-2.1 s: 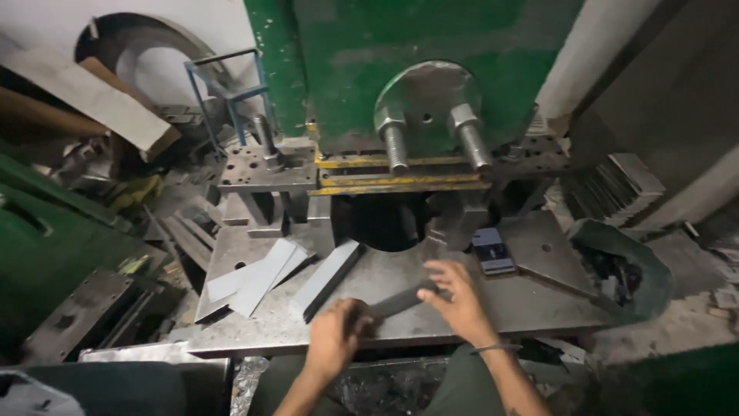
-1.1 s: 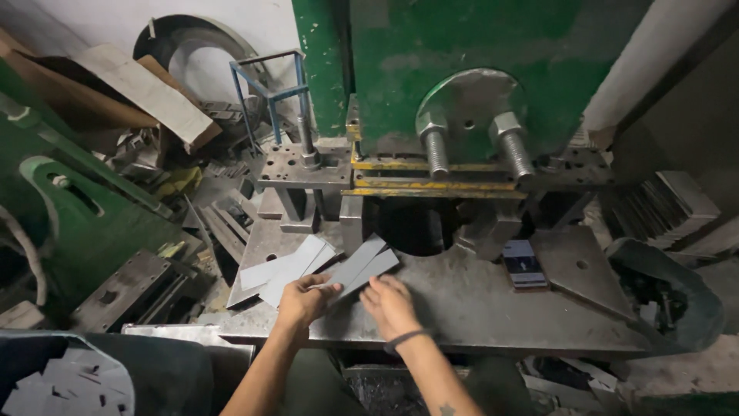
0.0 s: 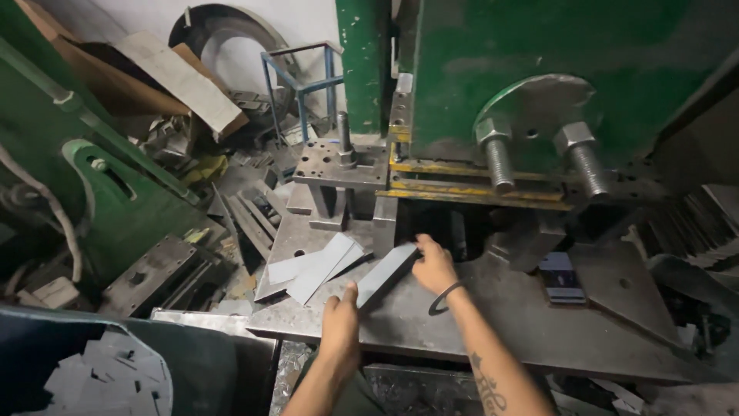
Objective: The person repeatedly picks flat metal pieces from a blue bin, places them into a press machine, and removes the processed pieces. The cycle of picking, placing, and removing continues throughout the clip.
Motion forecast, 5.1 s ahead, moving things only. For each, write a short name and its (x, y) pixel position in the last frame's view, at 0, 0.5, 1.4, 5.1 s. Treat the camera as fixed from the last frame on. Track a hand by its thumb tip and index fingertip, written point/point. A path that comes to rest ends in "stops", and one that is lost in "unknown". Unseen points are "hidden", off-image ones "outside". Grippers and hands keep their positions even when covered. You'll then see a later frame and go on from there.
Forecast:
left hand: (350, 287)/(351, 299) (333, 286)/(351, 299) (347, 282)/(358, 292) outside

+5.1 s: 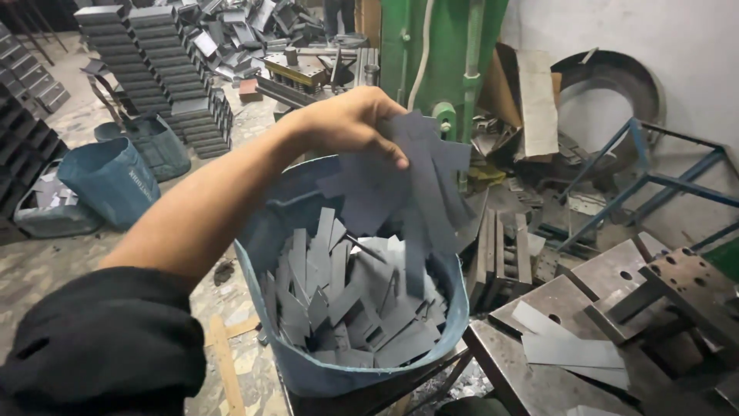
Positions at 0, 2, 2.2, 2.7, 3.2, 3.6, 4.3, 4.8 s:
handful of flat metal strips: (410, 185) outside outside outside outside outside outside outside
left hand: (402, 173)/(407, 159) outside outside outside outside outside outside outside

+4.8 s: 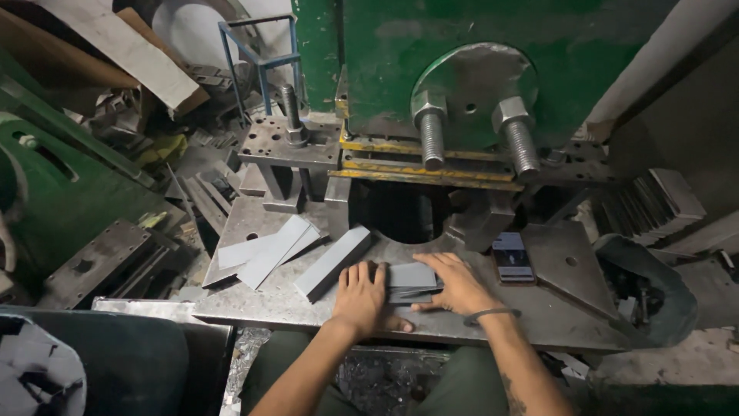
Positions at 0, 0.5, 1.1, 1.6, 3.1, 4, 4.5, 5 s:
handful of flat metal strips: (403, 282) (413, 287) (423, 286) (414, 288) (420, 298) (403, 298) stops
left hand: (401, 319)/(381, 264) (408, 301)/(375, 268) (392, 296)/(383, 271) (394, 299)/(392, 275) (399, 324)/(392, 291) (383, 313)/(371, 272) (394, 309)/(397, 294) (302, 267)/(305, 261)
right hand: (415, 312)/(415, 260) (438, 278)/(434, 279) (447, 302)/(437, 293) (427, 286)/(436, 275) (428, 307)/(441, 302) (420, 306)/(430, 288) (422, 311)/(441, 277) (423, 309)/(429, 290)

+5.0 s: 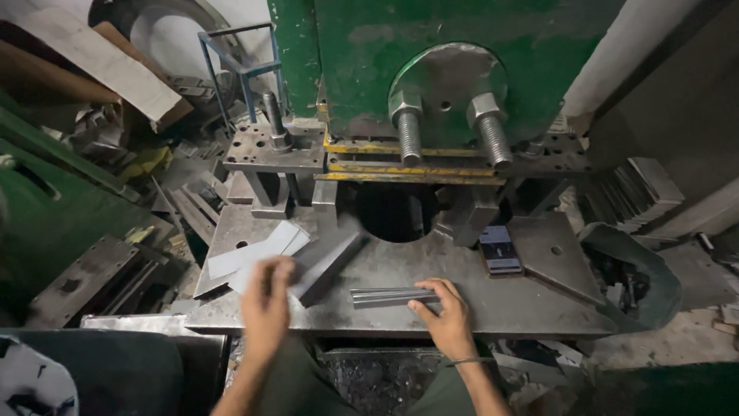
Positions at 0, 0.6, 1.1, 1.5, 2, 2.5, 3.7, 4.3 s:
handful of flat metal strips: (395, 297) (392, 297) (401, 297) (349, 267) (361, 321) (359, 320) (356, 310) (361, 308)
wide grey metal strip: (321, 261) (239, 261) stops
left hand: (288, 272)/(291, 265) (269, 275)/(267, 256) (371, 308)/(374, 291) (328, 285)/(328, 284) (355, 344)/(361, 332) (359, 325)/(371, 317) (363, 317)/(370, 305) (368, 316)/(370, 304)
right hand: (412, 307)/(417, 288) (410, 307)/(415, 290) (413, 307)/(417, 290) (404, 268)/(411, 247) (369, 303)/(367, 301) (378, 303)/(376, 304) (419, 174)/(427, 173) (432, 174)/(434, 186)

